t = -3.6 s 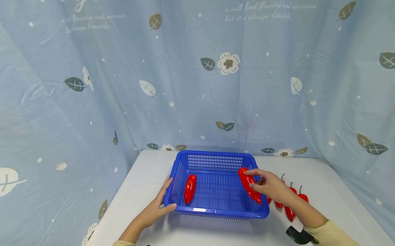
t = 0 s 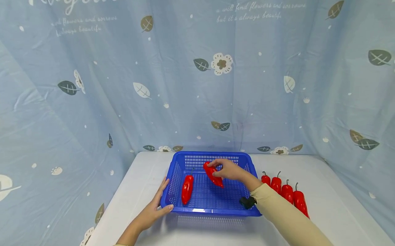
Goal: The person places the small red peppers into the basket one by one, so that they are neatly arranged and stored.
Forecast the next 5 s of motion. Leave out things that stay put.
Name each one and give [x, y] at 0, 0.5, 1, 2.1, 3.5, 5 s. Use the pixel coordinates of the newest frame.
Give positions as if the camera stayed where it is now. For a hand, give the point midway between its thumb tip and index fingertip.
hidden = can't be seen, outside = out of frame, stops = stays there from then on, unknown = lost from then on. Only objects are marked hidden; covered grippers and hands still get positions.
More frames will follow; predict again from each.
small red pepper: [213, 175] [209, 179] [206, 183] [199, 186] [195, 190] [196, 190]
right hand: [209, 173] [205, 178] [201, 182] [194, 185] [194, 188] [203, 179]

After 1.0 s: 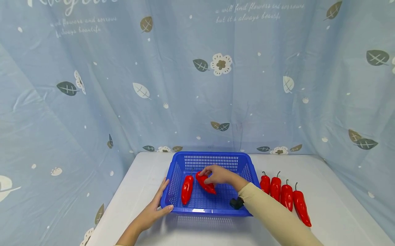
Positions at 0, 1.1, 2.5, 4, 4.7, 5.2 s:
small red pepper: [206, 183] [199, 186] [195, 191] stops
right hand: [200, 182] [194, 185] [194, 188] [203, 179] [208, 179] [211, 178]

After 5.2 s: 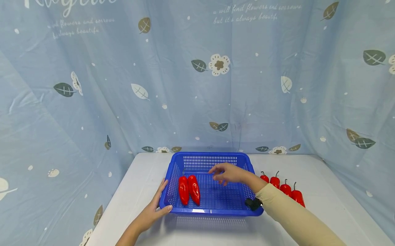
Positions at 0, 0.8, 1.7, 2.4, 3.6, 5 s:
right hand: [210, 179] [216, 178] [223, 178] [230, 179] [245, 175] [271, 183]

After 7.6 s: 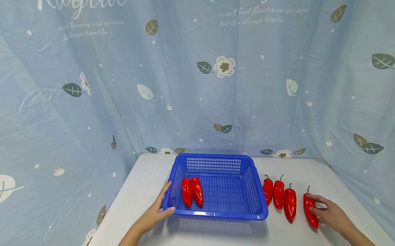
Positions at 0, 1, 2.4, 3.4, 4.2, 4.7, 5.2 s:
small red pepper: [310, 210] [307, 210] [301, 205] [291, 204] [282, 200] [275, 197] [268, 194]
right hand: [309, 207] [306, 207] [300, 199] [289, 197] [281, 193] [273, 190] [264, 187]

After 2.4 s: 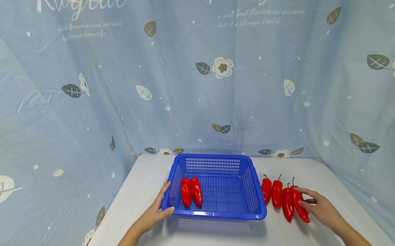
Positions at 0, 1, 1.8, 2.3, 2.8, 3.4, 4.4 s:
small red pepper: [299, 204] [289, 202] [280, 199] [273, 196] [266, 193] [256, 190] [245, 184]
right hand: [298, 199] [287, 197] [279, 192] [271, 189] [262, 187] [252, 184] [240, 178]

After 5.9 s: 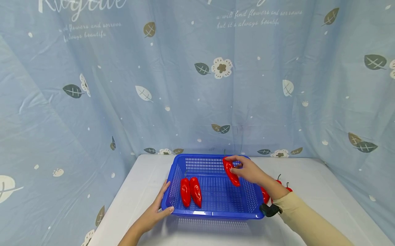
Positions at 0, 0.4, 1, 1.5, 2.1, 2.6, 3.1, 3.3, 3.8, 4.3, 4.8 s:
small red pepper: [231, 172] [228, 174] [222, 177] [218, 182] [212, 186] [209, 190] [206, 190] stops
right hand: [227, 167] [224, 169] [217, 172] [212, 178] [206, 184] [203, 188] [201, 189] [201, 189] [203, 187] [206, 183] [210, 182]

